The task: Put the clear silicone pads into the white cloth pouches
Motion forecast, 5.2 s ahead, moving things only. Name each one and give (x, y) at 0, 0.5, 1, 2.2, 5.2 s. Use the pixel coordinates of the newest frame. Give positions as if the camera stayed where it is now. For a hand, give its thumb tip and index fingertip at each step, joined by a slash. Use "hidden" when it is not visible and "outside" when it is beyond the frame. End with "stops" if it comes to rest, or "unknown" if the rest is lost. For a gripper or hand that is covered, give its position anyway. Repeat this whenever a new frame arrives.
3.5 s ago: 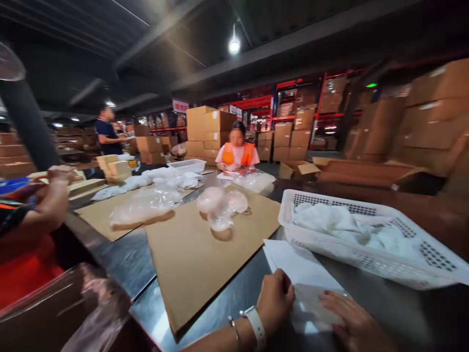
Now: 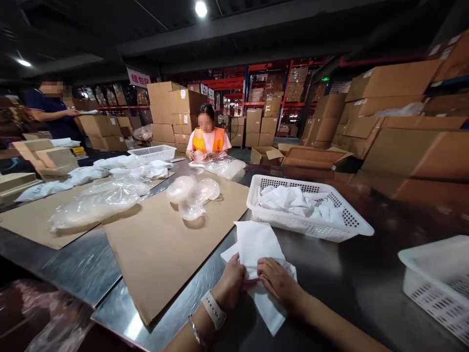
white cloth pouch: (259, 250) (263, 252) (263, 251) (267, 255) (248, 335)
left hand: (252, 273)/(251, 253) (252, 273)/(253, 255) (253, 273)/(253, 259) (254, 273)/(246, 253) (211, 335)/outside
right hand: (264, 278)/(258, 279) (290, 281)/(273, 273) (252, 271)/(251, 277) (324, 277)/(303, 265) (288, 334)/outside

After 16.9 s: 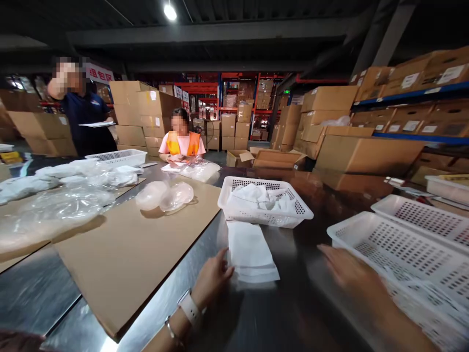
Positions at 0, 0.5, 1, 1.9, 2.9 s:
white cloth pouch: (251, 251) (251, 258) (252, 254) (248, 251) (243, 272)
left hand: (232, 268)/(230, 251) (227, 265)/(233, 257) (243, 269)/(252, 262) (227, 244)/(225, 260) (222, 264)/(225, 277)
right hand: (320, 262)/(304, 253) (272, 265)/(259, 262) (272, 261)/(258, 258) (266, 245)/(259, 251) (261, 259)/(265, 276)

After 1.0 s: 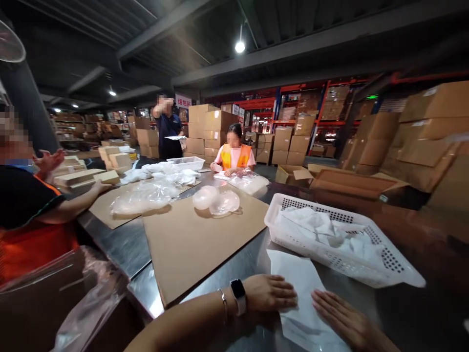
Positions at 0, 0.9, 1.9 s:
white cloth pouch: (302, 296) (297, 289) (288, 313)
left hand: (287, 309)/(301, 306) (272, 269)/(267, 287) (262, 291)/(264, 307)
right hand: (332, 320)/(310, 306) (326, 292)/(314, 296) (316, 308)/(320, 336)

